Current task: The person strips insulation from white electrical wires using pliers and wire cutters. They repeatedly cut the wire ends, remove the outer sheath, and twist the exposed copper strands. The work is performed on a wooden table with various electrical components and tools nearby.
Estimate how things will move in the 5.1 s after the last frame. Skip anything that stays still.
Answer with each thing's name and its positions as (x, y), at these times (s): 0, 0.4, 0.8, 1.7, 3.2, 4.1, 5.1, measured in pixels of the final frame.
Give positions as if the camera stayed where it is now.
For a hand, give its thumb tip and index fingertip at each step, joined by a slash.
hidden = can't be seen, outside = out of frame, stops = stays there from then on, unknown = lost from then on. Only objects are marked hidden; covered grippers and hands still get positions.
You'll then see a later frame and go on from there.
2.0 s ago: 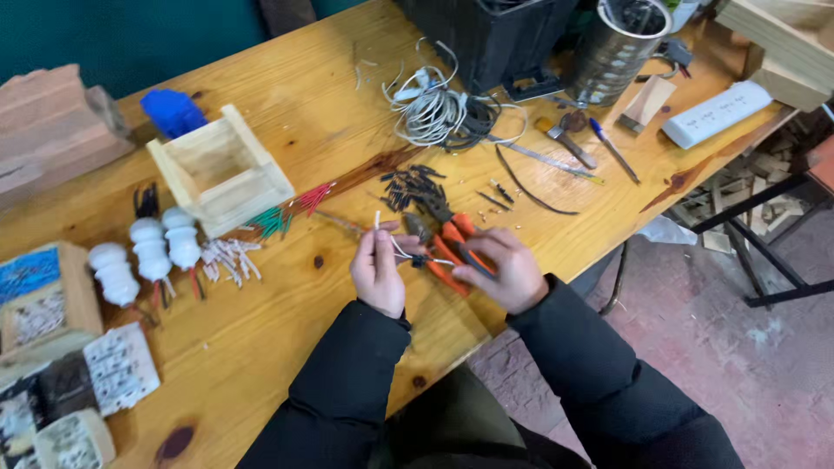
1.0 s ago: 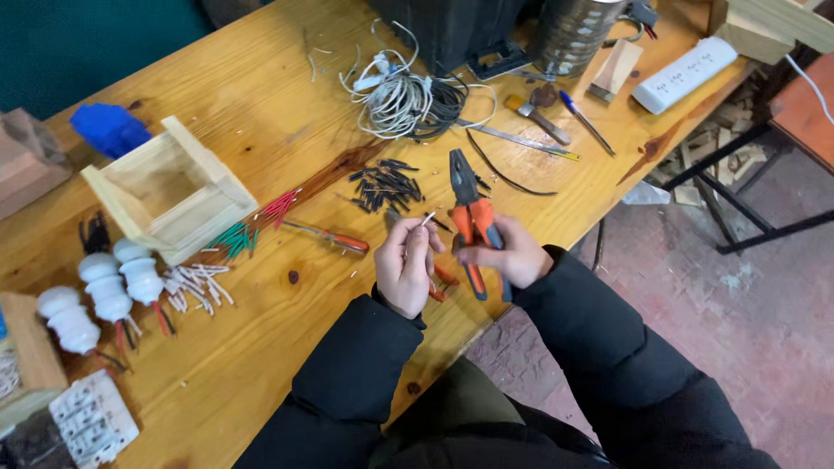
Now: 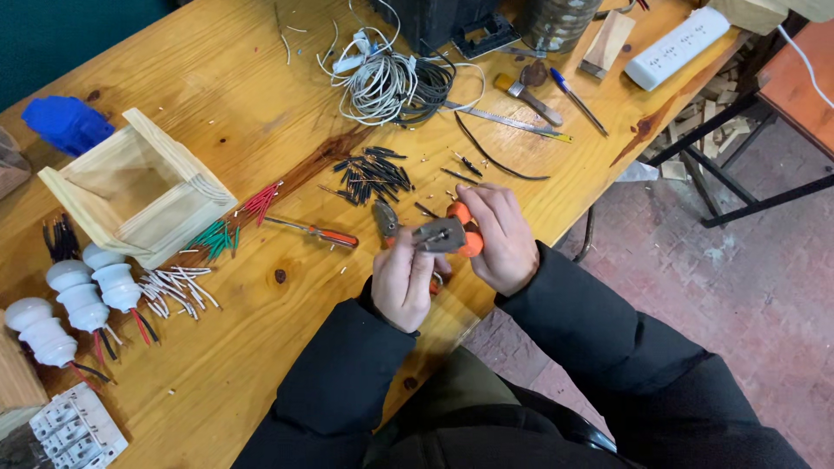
orange and grey combination pliers: (463, 234) (473, 238) (473, 242) (473, 203) (456, 241) (442, 244) (452, 236)
white wire piece with black connector: (425, 244) hidden hidden (388, 236) (403, 239) (387, 230) (406, 241)
left hand: (421, 246)/(439, 246) (435, 263)/(456, 255) (434, 260)/(456, 261) (404, 229)/(396, 225) (421, 233)/(420, 233) (393, 229)/(413, 248) (412, 239)/(429, 262)
right hand: (460, 227)/(457, 188) (448, 223)/(456, 204) (446, 226)/(456, 221) (473, 241)/(448, 209) (463, 259)/(432, 228) (436, 241)/(426, 204) (437, 222)/(438, 201)

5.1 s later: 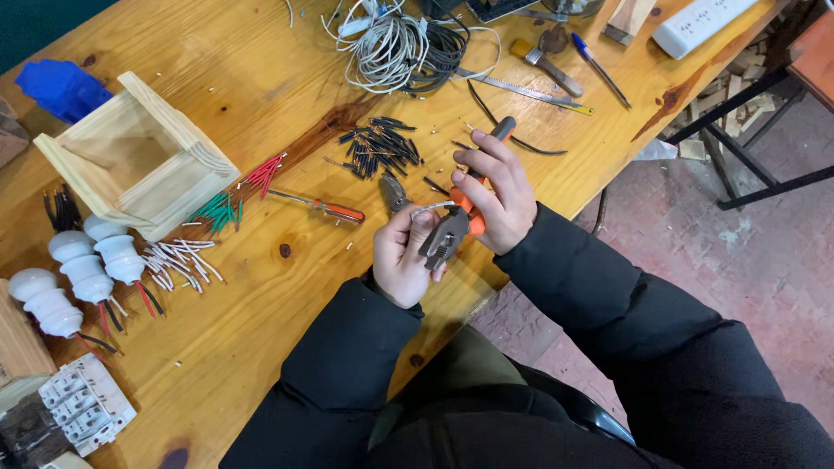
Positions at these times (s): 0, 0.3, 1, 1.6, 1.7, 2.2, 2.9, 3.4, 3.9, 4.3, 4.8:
orange and grey combination pliers: (467, 208) (470, 207) (472, 208) (474, 211) (476, 213) (487, 209) (484, 219) (489, 182) (497, 163) (492, 174) (455, 173)
white wire piece with black connector: (417, 214) (418, 214) (422, 215) (425, 214) (426, 215) (439, 230) (445, 242) (403, 209) (398, 194) (385, 230) (343, 281)
left hand: (423, 211)/(440, 236) (423, 211)/(440, 234) (433, 214)/(449, 232) (434, 215)/(450, 231) (434, 215)/(452, 231) (456, 230)/(465, 232) (469, 242)/(473, 241) (419, 202)/(423, 205) (395, 191)/(412, 193) (372, 203)/(386, 198) (318, 265)/(326, 261)
right hand: (450, 193)/(453, 170) (453, 210)/(458, 166) (450, 196)/(457, 170) (451, 202)/(463, 182) (451, 208)/(465, 189) (463, 212)/(475, 190) (455, 218)/(456, 184) (470, 173)/(479, 166) (472, 166)/(465, 175) (475, 203)/(469, 165) (451, 195)/(459, 154)

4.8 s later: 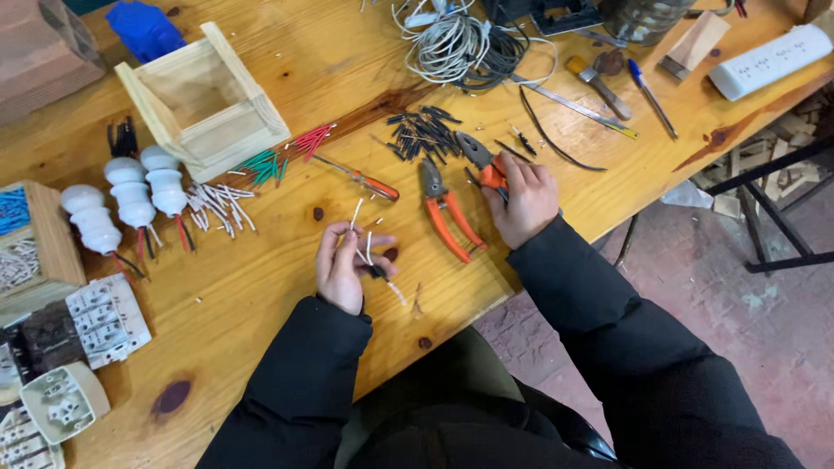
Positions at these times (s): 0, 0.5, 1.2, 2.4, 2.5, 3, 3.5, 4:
orange-handled cutting shears: (442, 207) (442, 207) (348, 141) (292, 239) (293, 241) (295, 245) (323, 245) (310, 228)
white wire piece with black connector: (369, 253) (370, 261) (312, 257) (272, 254) (270, 256) (271, 261) (295, 304) (271, 231)
left hand: (349, 232)/(356, 231) (347, 232)/(362, 231) (283, 225)/(300, 217) (256, 233)/(267, 228) (253, 232)/(264, 227) (254, 237)/(266, 232) (287, 252)/(305, 258) (303, 244)/(294, 246)
right hand: (486, 192)/(502, 154) (442, 220)/(465, 194) (348, 173)/(346, 152) (292, 244)/(281, 222) (291, 244)/(280, 221) (294, 251)/(280, 225) (317, 253)/(309, 222) (304, 235)/(307, 198)

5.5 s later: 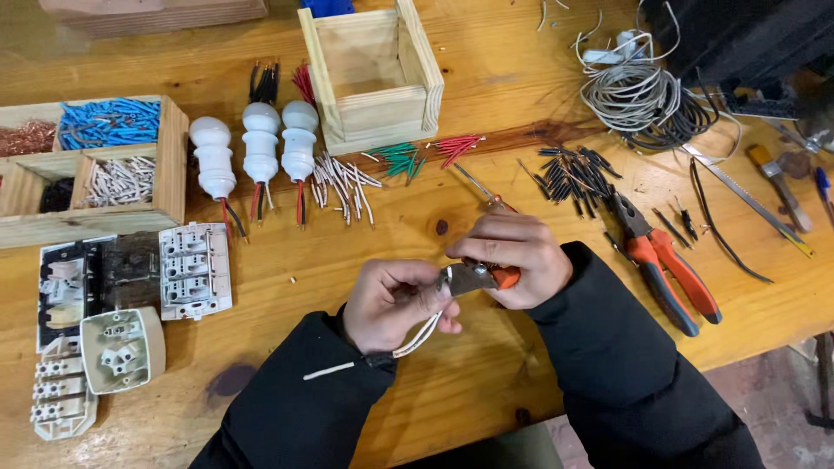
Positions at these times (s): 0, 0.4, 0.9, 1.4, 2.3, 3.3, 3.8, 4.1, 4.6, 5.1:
orange-handled cutting shears: (495, 276) (487, 247) (472, 265) (482, 276) (485, 276) (492, 285) (489, 283) (489, 280) (494, 248) (567, 242)
white wire piece with black connector: (410, 345) (399, 278) (360, 243) (421, 270) (434, 275) (423, 352) (417, 343) (415, 340) (424, 340) (426, 332)
left hand: (455, 294)/(458, 301) (490, 306)/(488, 307) (412, 255)/(418, 252) (424, 266)/(428, 268) (446, 273)/(443, 274) (445, 296)/(464, 308) (442, 292)/(456, 301) (442, 290)/(456, 299) (454, 285)/(468, 284) (448, 276)/(460, 282)
right hand: (465, 267)/(450, 258) (461, 240)/(456, 213) (448, 259)/(444, 233) (461, 257)/(445, 245) (467, 279)/(451, 246) (474, 291)/(446, 263) (458, 285)/(448, 260) (458, 284)/(447, 262) (464, 259)/(457, 247) (564, 242)/(530, 230)

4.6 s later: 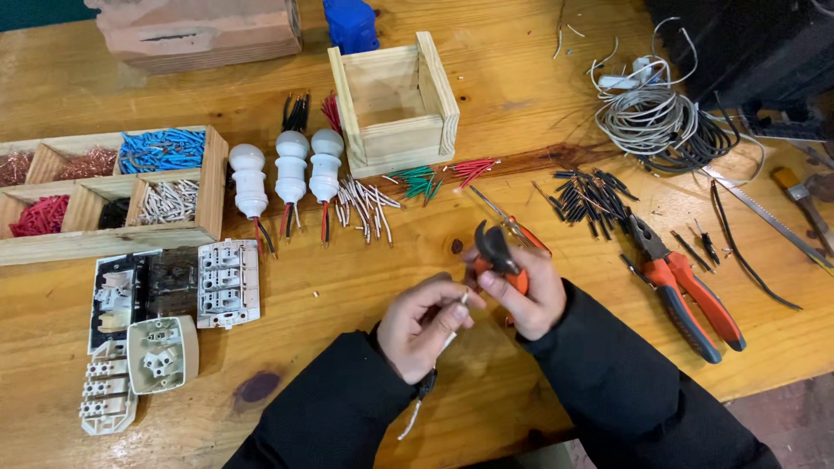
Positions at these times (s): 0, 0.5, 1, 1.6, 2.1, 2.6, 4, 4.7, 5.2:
orange and grey combination pliers: (669, 271) (669, 271) (669, 271) (669, 271) (669, 271) (669, 271) (665, 267) (614, 265) (496, 245)
orange-handled cutting shears: (503, 267) (574, 264) (556, 265) (548, 248) (557, 204) (571, 239) (571, 255) stops
white wire piece with black connector: (437, 354) (440, 348) (443, 338) (438, 328) (437, 320) (457, 326) (505, 304) (413, 272) (395, 275)
left hand: (465, 302)/(480, 302) (462, 294)/(474, 300) (450, 281)/(462, 287) (445, 274)/(455, 272) (453, 278)/(459, 268) (463, 280)/(469, 278) (502, 304)/(514, 302) (410, 270)/(419, 266) (401, 276)/(409, 270)
right hand: (476, 277)/(470, 266) (573, 262)/(541, 250) (560, 264)/(525, 246) (514, 240)/(518, 216) (546, 230)/(560, 176) (555, 262)/(586, 219) (658, 304)/(694, 274) (572, 287)/(576, 248) (497, 231)/(461, 222)

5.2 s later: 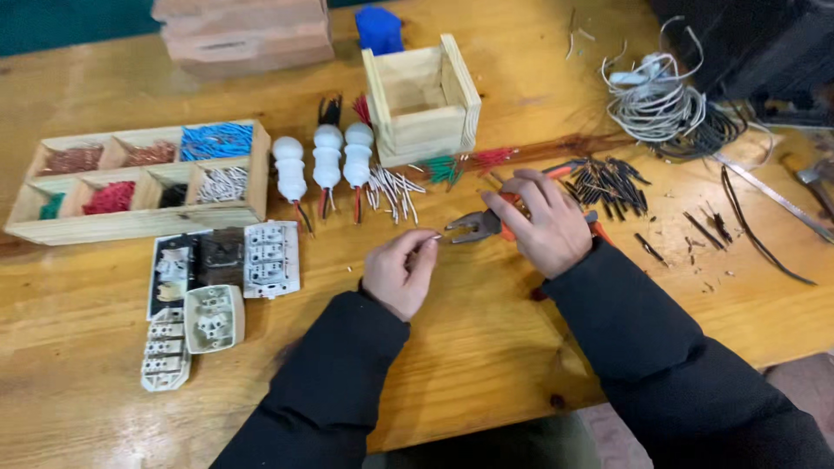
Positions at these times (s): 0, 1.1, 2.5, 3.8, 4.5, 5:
orange and grey combination pliers: (519, 216) (518, 224) (536, 273) (580, 276) (567, 228) (561, 229)
white wire piece with black connector: (427, 242) (430, 253) (449, 271) (450, 269) (470, 292) (473, 296)
left hand: (433, 243)/(439, 238) (439, 247)/(446, 247) (440, 272)/(459, 258) (449, 267)/(461, 289) (466, 292)/(472, 317) (470, 296)/(478, 320)
right hand: (520, 202)/(487, 195) (508, 207)/(494, 206) (523, 272)/(514, 258) (555, 289)/(544, 261) (537, 202)/(523, 210) (533, 208)/(525, 213)

